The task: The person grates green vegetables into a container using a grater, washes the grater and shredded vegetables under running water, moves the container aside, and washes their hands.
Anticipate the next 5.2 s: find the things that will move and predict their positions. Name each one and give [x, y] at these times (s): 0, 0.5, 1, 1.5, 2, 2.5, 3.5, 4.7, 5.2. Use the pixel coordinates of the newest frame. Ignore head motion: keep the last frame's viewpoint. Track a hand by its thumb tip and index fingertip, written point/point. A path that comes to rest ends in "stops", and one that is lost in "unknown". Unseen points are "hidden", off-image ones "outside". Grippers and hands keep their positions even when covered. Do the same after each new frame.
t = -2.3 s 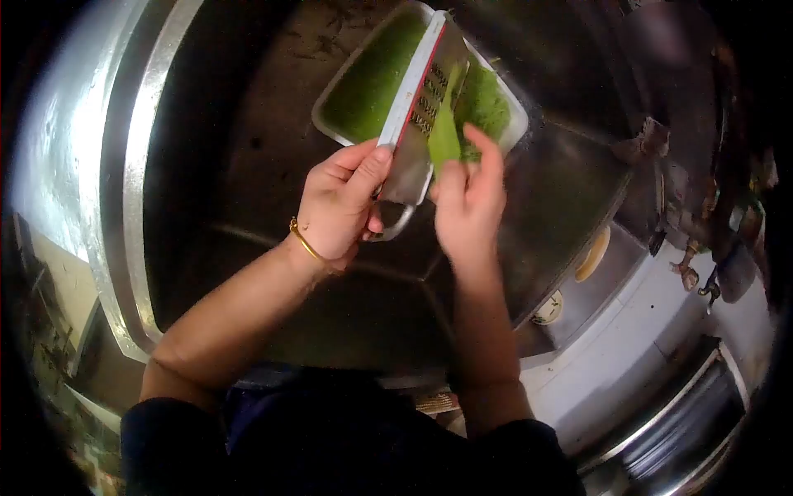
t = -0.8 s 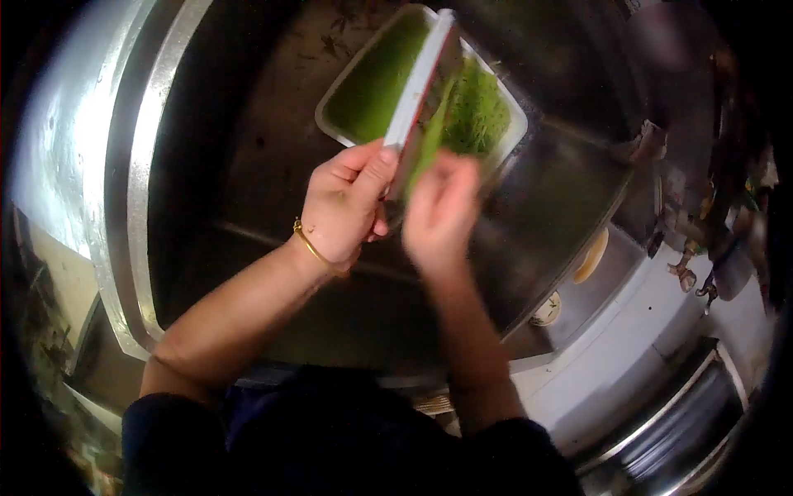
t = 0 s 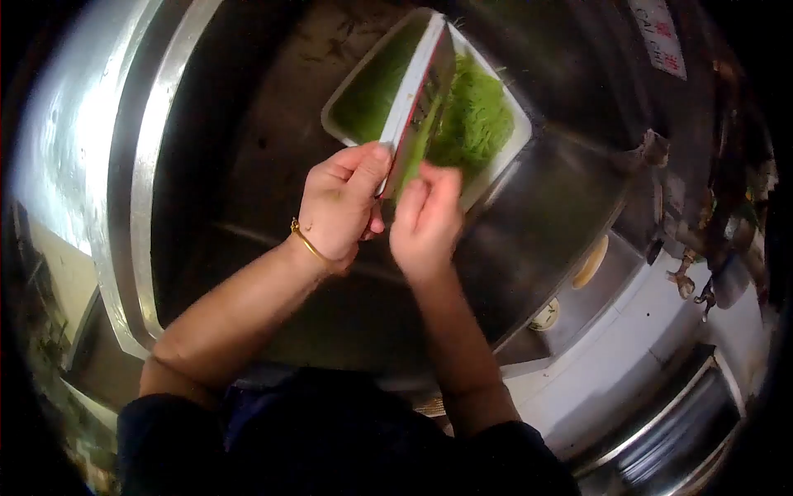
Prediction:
white flat grater with red trim: [415, 114] [431, 139] [438, 142] [436, 144] [444, 148] [450, 152] [406, 118] [451, 154] [444, 152]
long green vegetable slice: [418, 149] [467, 81] [490, 70] [487, 82] [499, 81] [501, 98] [482, 110] [494, 101] [485, 94]
left hand: [383, 148]/[400, 160] [403, 172]/[413, 185] [406, 170]/[414, 187] [401, 167]/[413, 181] [408, 178]/[416, 194] [415, 185]/[419, 207] [366, 144]/[378, 156] [411, 191]/[421, 201] [405, 185]/[416, 198]
right hand: [417, 178]/[421, 173] [473, 97]/[473, 99] [497, 83]/[496, 88] [482, 104]/[483, 104] [491, 100]/[492, 99] [493, 111]/[512, 98] [472, 120]/[486, 120] [504, 113]/[506, 99] [485, 113]/[485, 116]

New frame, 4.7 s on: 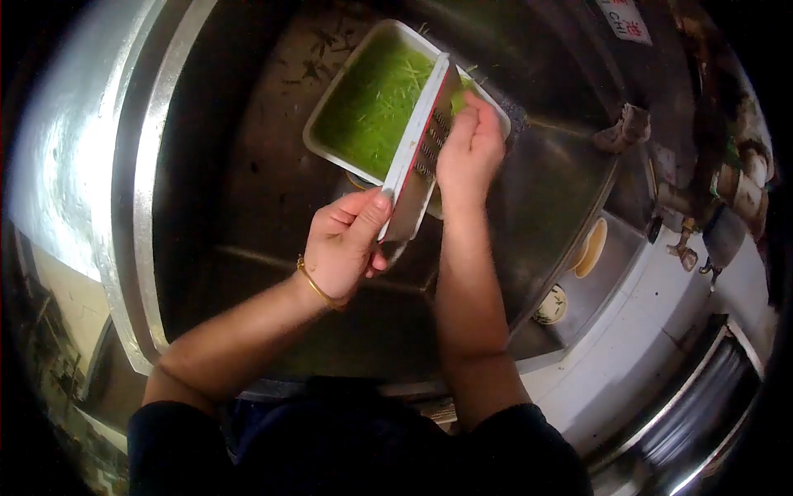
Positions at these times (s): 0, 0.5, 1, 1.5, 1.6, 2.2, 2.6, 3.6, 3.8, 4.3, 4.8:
white flat grater with red trim: [420, 155] [413, 154] [406, 143] [392, 138] [393, 144] [392, 158] [385, 147] [414, 137] [400, 120] [412, 130] [372, 135]
long green vegetable slice: [458, 99] [449, 94] [446, 85] [428, 93] [419, 96] hidden hidden [445, 104] [420, 130] [497, 88] [488, 125]
left hand: [384, 194]/[398, 204] [379, 190]/[393, 201] [374, 183]/[388, 191] [361, 171]/[376, 183] [357, 167]/[372, 183] [352, 169]/[368, 187] [347, 158]/[362, 176] [385, 196]/[395, 194] [368, 181]/[382, 179] [373, 184]/[384, 186] [312, 180]/[328, 189]
right hand: [469, 109]/[470, 96] [452, 112]/[452, 115] [443, 122]/[442, 123] [441, 103]/[434, 88] [437, 120]/[429, 94] [434, 109]/[441, 105] [466, 117]/[457, 114] [440, 122]/[442, 119] [417, 160]/[422, 163] [503, 100]/[493, 100] [499, 156]/[481, 136]

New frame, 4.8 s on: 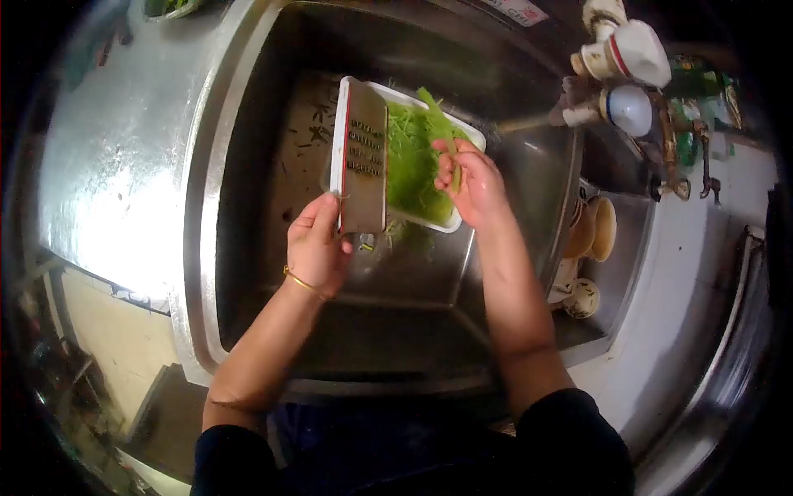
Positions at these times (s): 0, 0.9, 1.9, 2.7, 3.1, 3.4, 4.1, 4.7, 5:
white flat grater with red trim: [361, 159] [368, 166] [393, 110] [393, 104] [405, 97] [390, 86] [120, 154] [118, 171] [118, 171]
small clump of green vegetable shreds: hidden hidden hidden [407, 236] [407, 236] [407, 236] [407, 236] [416, 250] [381, 237]
left hand: [328, 194]/[340, 200] [349, 204]/[362, 214] [378, 152]/[404, 142] [367, 131]/[385, 121] [377, 118]/[397, 110] [357, 104]/[380, 96] [134, 208]/[127, 183] [345, 161]/[326, 135] [307, 196]/[290, 172]
right hand: [456, 153]/[439, 144] [389, 199]/[396, 146] [431, 143]/[417, 120] [430, 117]/[426, 106] [443, 116]/[445, 107] [460, 137]/[459, 133] [398, 151]/[415, 122] [395, 245]/[428, 224] [366, 262]/[380, 222]

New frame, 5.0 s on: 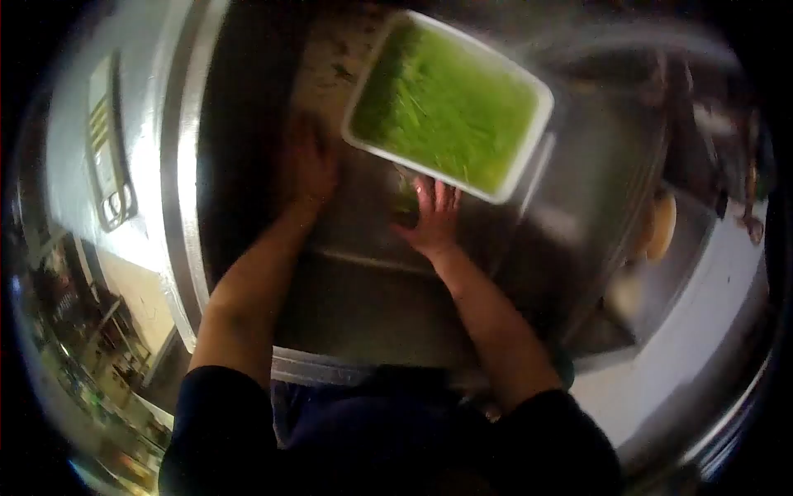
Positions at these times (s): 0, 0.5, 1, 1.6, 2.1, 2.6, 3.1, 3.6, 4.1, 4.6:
white rectangular tub of shredded greens: [447, 105] [436, 99] [440, 70] [440, 70] [440, 70] [457, 82] [457, 84] [455, 85] [451, 85] [440, 116]
left hand: [325, 146]/[303, 117] [363, 114]/[354, 92] [449, 113]/[442, 62] [435, 64]/[429, 30] [437, 103]/[440, 48] [390, 110]/[402, 101] [396, 135]/[395, 128] [350, 62]/[336, 50] [375, 75]/[361, 77] [357, 111]/[363, 114]
right hand: [393, 224]/[413, 180] [418, 197]/[432, 198] [436, 136]/[450, 85] [466, 88]/[488, 51] [454, 117]/[461, 65] [566, 120]/[569, 106] unknown

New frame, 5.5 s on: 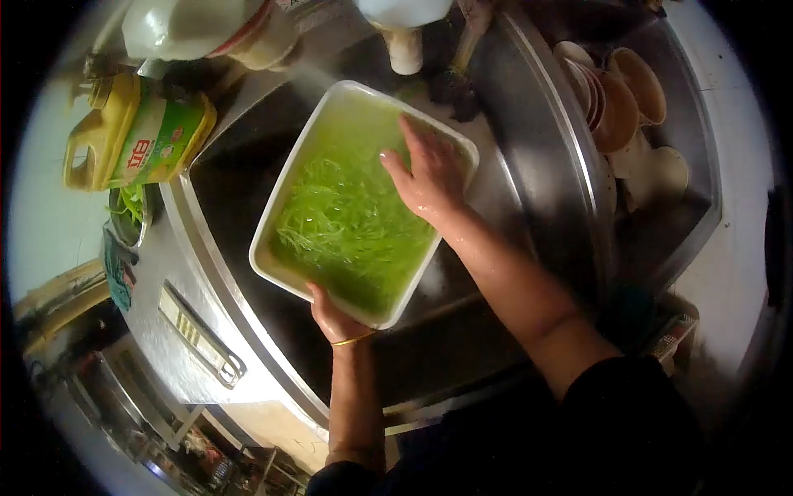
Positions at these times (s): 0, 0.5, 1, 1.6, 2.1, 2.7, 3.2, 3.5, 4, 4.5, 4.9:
white rectangular tub of shredded greens: [363, 203] [343, 230] [324, 241] [316, 239] [290, 258] [251, 417] outside [303, 388] [391, 205] [406, 156] [401, 138]
white faucet knob with red ring: [180, 25] [180, 25] [180, 25] [180, 25] [180, 25] [180, 25] [180, 25] [180, 25] [227, 78] [146, 200] [146, 200]
left hand: [310, 281]/[330, 257] [296, 322]/[311, 287] [285, 335]/[298, 302] [278, 340]/[286, 303] [265, 377]/[265, 342] outside/[257, 485] outside [298, 471]/[289, 433] [316, 268]/[328, 246] [313, 186]/[346, 175] [280, 160]/[328, 148]
right hand: [390, 156]/[409, 118] [356, 179]/[372, 139] [335, 198]/[344, 154] [325, 200]/[337, 151] [295, 225]/[313, 162] [237, 367]/[234, 268] [264, 467]/[241, 349] [279, 433]/[231, 349] [223, 152]/[231, 74] [414, 209]/[360, 197] [389, 205]/[333, 187]

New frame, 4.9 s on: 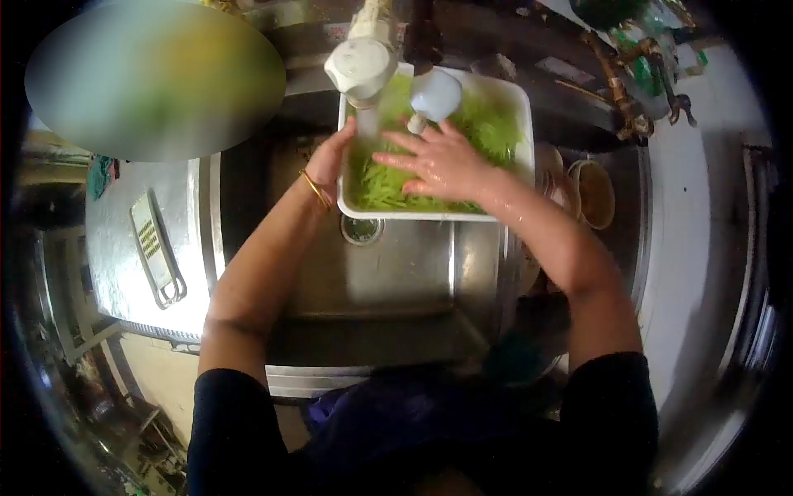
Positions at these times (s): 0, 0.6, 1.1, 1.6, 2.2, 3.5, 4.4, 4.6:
white rectangular tub of shredded greens: [436, 145] [445, 144] [447, 144] [449, 144] [360, 164] [315, 185] [274, 271] [269, 305]
left hand: [353, 117]/[380, 130] [348, 102]/[389, 111] [336, 109]/[376, 120] [366, 125]/[385, 128] [283, 187]/[301, 177] [249, 220]/[266, 207] [213, 310]/[240, 284] [214, 349]/[237, 320]
right hand: [407, 187]/[377, 156] [394, 166]/[388, 132] [422, 125]/[443, 89] [378, 170]/[384, 146] [355, 172]/[360, 120] [392, 99]/[339, 94] [266, 259]/[234, 212] [271, 260]/[247, 208]

